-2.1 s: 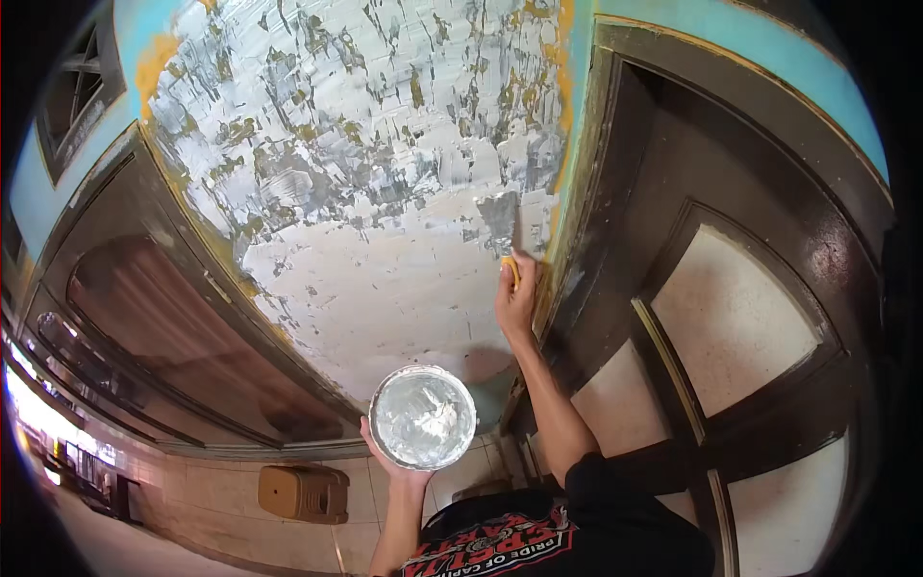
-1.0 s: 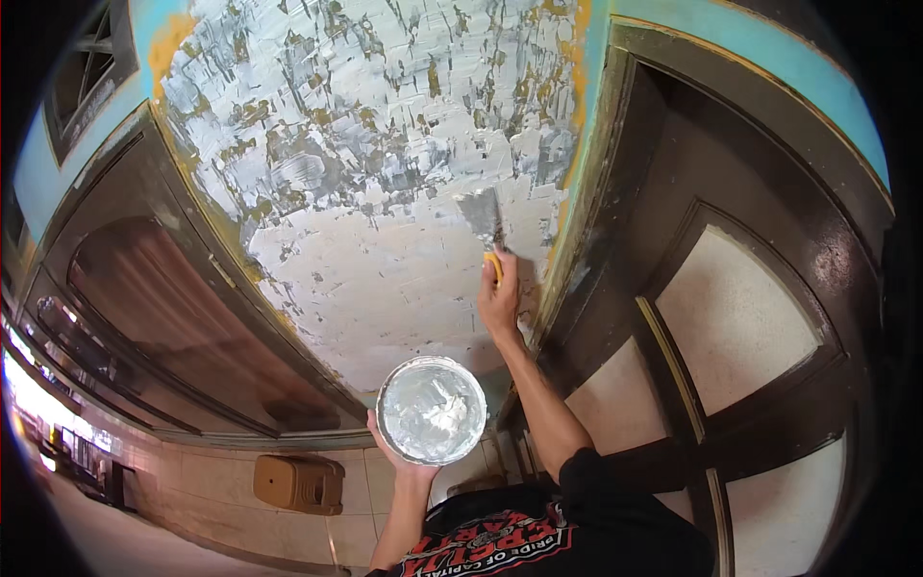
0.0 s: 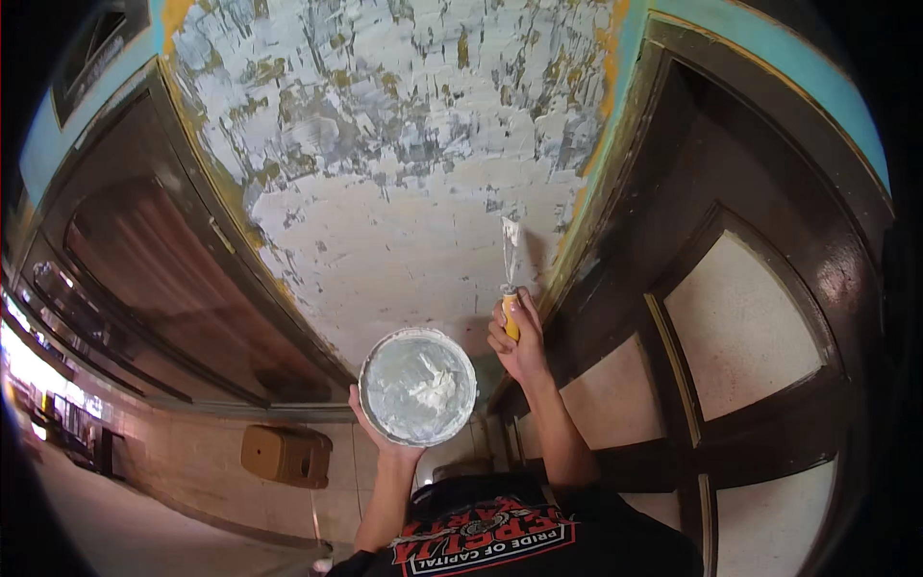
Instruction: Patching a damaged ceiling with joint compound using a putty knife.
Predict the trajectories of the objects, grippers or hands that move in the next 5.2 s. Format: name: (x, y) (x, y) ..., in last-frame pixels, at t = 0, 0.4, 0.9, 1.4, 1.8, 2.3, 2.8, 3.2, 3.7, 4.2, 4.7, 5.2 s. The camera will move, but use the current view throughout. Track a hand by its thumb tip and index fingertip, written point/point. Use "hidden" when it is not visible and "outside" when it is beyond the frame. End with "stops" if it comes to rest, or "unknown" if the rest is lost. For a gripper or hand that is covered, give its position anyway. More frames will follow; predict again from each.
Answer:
putty knife with yellow handle: (511, 277) (502, 335) (510, 372) (544, 353) (509, 399) (514, 395) (508, 379) (493, 365) (550, 262) (540, 204) (428, 193) (432, 191)
round lid of white joint compound: (417, 387) (437, 384) (431, 406) (412, 413) (412, 404) (431, 417) (435, 411) (440, 402) (424, 400) (425, 399) (399, 410) (394, 416)
left hand: (349, 388)/(392, 359) (356, 380)/(407, 353) (354, 392)/(402, 370) (335, 415)/(382, 382) (345, 431)/(388, 380) (372, 446)/(415, 380) (380, 434)/(422, 386) (383, 406)/(422, 381) (358, 400)/(399, 371) (357, 397)/(401, 369) (334, 416)/(375, 383) (330, 421)/(370, 388)
right hand: (512, 305)/(505, 297) (515, 356)/(505, 351) (533, 377)/(521, 361) (558, 377)/(549, 363) (535, 423)/(528, 419) (535, 419)/(531, 417) (527, 399)/(522, 397) (515, 388)/(511, 380) (558, 298)/(545, 282) (528, 237)/(544, 216) (436, 226)/(444, 209) (438, 225)/(437, 219)

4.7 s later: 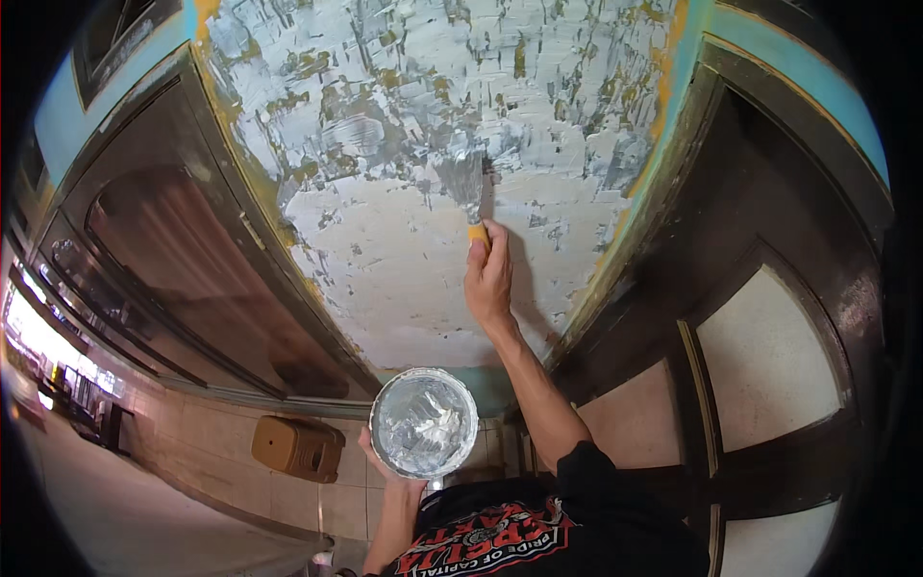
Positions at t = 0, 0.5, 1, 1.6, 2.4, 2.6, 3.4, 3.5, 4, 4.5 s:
putty knife with yellow handle: (469, 203) (473, 201) (476, 192) (468, 191) (433, 98) (434, 46) (432, 47) (432, 104) (428, 145) (437, 151)
round lid of white joint compound: (424, 423) (418, 428) (424, 424) (424, 426) (418, 431) (425, 427) (424, 435) (418, 437) stops
right hand: (476, 239)/(485, 221) (478, 237)/(476, 230) (471, 233)/(475, 225) (463, 227)/(469, 216) (438, 134)/(445, 141) (439, 85)/(449, 94) (437, 92)/(451, 97) (437, 147)/(449, 147) (439, 177)/(447, 172) (451, 189)/(456, 188)

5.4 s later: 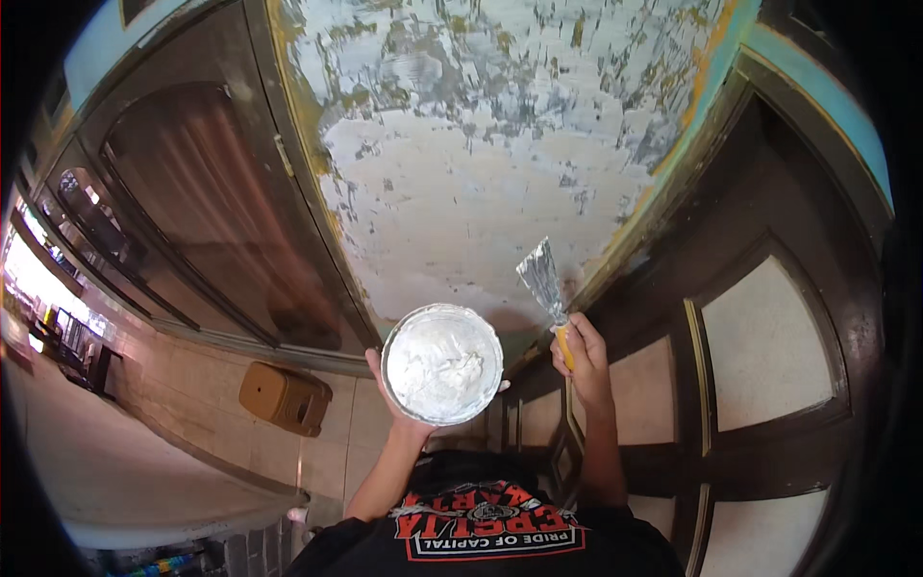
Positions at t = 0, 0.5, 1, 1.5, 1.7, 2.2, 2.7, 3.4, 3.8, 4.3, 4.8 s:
putty knife with yellow handle: (552, 300) (544, 393) (531, 406) (524, 404) (518, 401) (589, 316) (696, 80) (688, 44) (689, 45) (684, 41) (677, 45)
round lid of white joint compound: (441, 364) (477, 374) (480, 386) (488, 381) (493, 381) (493, 335) (490, 330) (481, 322) (482, 323) stops
left hand: (370, 350)/(435, 324) (414, 357)/(466, 343) (425, 385)/(471, 360) (447, 377)/(484, 362) (445, 367)/(485, 356) (425, 315)/(484, 295) (421, 310)/(479, 290) (415, 308)/(467, 284) (419, 308)/(467, 285) (422, 309)/(471, 288) (425, 310)/(474, 290)
right hand: (566, 327)/(557, 335) (576, 407)/(577, 398) (561, 418)/(560, 406) (550, 414)/(552, 403) (546, 412)/(544, 401) (608, 347)/(597, 342) (690, 118)/(699, 109) (672, 72)/(691, 70) (674, 75)/(688, 74) (675, 74)/(686, 69) (668, 78)/(679, 71)

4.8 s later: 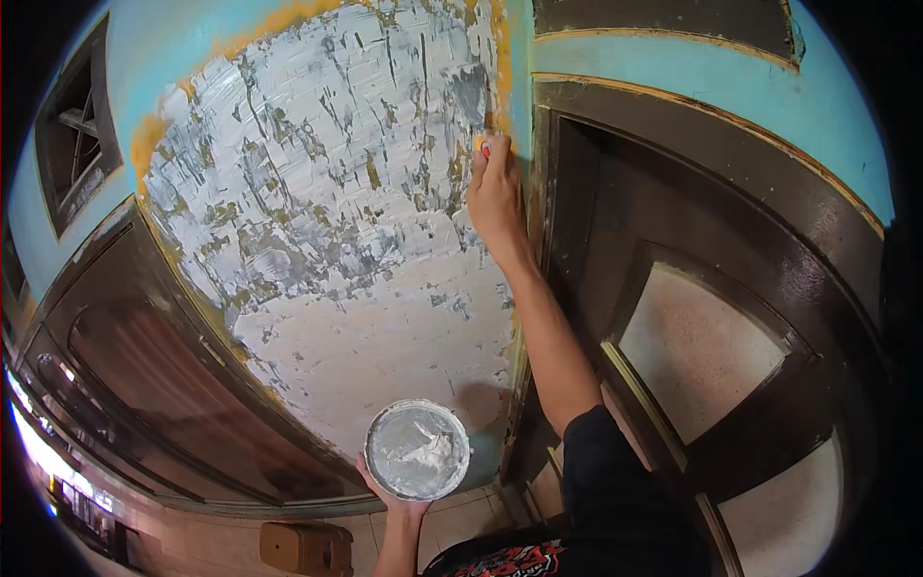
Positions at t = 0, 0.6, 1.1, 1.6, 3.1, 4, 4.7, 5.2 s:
putty knife with yellow handle: (475, 117) (476, 198) (475, 215) (478, 226) (486, 165) (487, 196) (481, 202) (492, 360)
right hand: (479, 156)/(488, 141) (481, 233)/(489, 220) (476, 250)/(484, 235) (480, 259)/(486, 246) (483, 211)/(494, 197) (489, 238)/(499, 222) (483, 242)/(491, 226) (503, 394)/(506, 381)

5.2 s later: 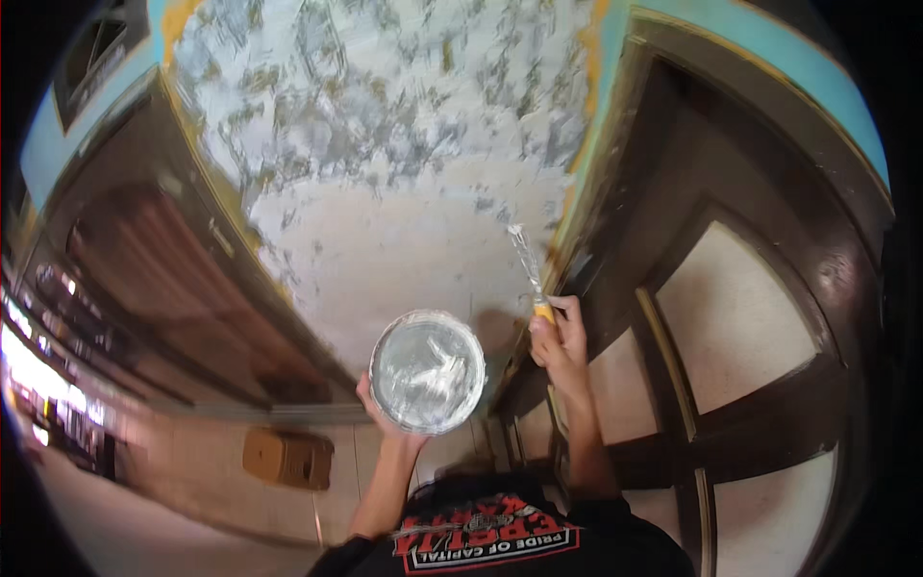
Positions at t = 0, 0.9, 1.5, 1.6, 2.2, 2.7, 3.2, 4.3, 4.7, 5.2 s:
putty knife with yellow handle: (534, 280) (515, 383) (588, 36) (588, 6) outside outside (575, 2) outside (515, 258) (512, 400)
round lid of white joint compound: (427, 371) (444, 392) (402, 395) (395, 390) (400, 374) (407, 375) (405, 379) (409, 386) (405, 374) (452, 381)
left hand: (356, 372)/(403, 342) (378, 387)/(423, 367) (338, 394)/(381, 367) (329, 394)/(371, 364) (336, 374)/(379, 345) (343, 373)/(387, 345) (343, 376)/(387, 350) (342, 385)/(388, 355) (338, 374)/(383, 346) (390, 371)/(440, 356)
right hand: (539, 319)/(543, 305) (541, 403)/(538, 400) (581, 76)/(604, 61) (581, 40)/(600, 24) (578, 23)/(594, 10) (561, 31)/(576, 18) (573, 37)/(591, 24) (513, 2)/outside (533, 302)/(527, 290) (541, 413)/(547, 409)

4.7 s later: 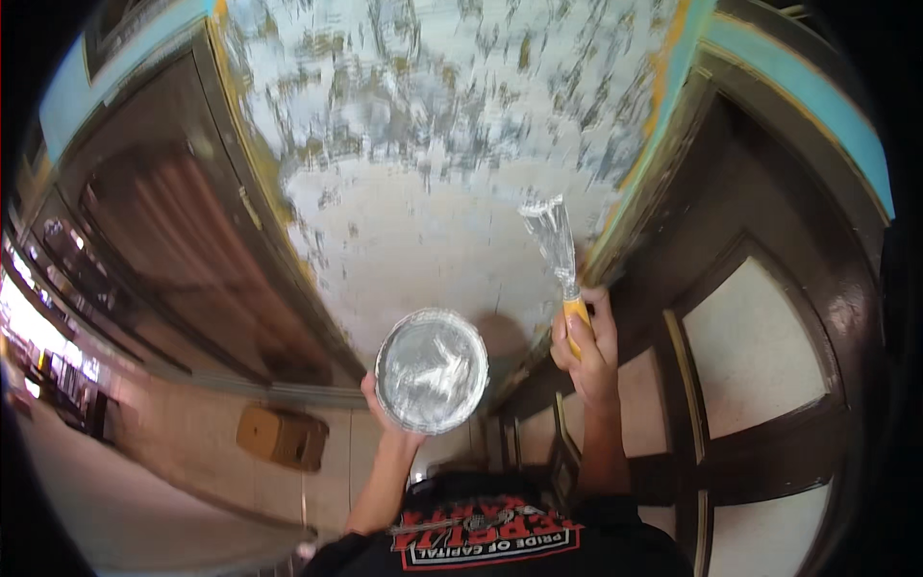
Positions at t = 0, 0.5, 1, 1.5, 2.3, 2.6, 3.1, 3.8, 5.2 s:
putty knife with yellow handle: (561, 268) (536, 406) (522, 409) (510, 414) (581, 295) (657, 135) (635, 118) (646, 119) (615, 136)
round lid of white joint compound: (431, 371) (477, 382) (480, 394) (488, 403) (454, 401) (448, 400) (441, 394) (449, 395) (441, 397)
left hand: (363, 365)/(411, 340) (418, 367)/(466, 356) (434, 375)/(475, 370) (457, 380)/(494, 383) (394, 384)/(440, 371) (391, 382)/(438, 365) (380, 380)/(425, 362) (391, 379)/(439, 363) (380, 384)/(426, 365)
right hand: (574, 312)/(569, 301) (564, 420)/(568, 417) (552, 418)/(557, 413) (540, 417)/(542, 415) (597, 329)/(572, 324) (647, 180)/(662, 161) (620, 155)/(638, 137) (632, 158)/(646, 144) (618, 165)/(608, 178)

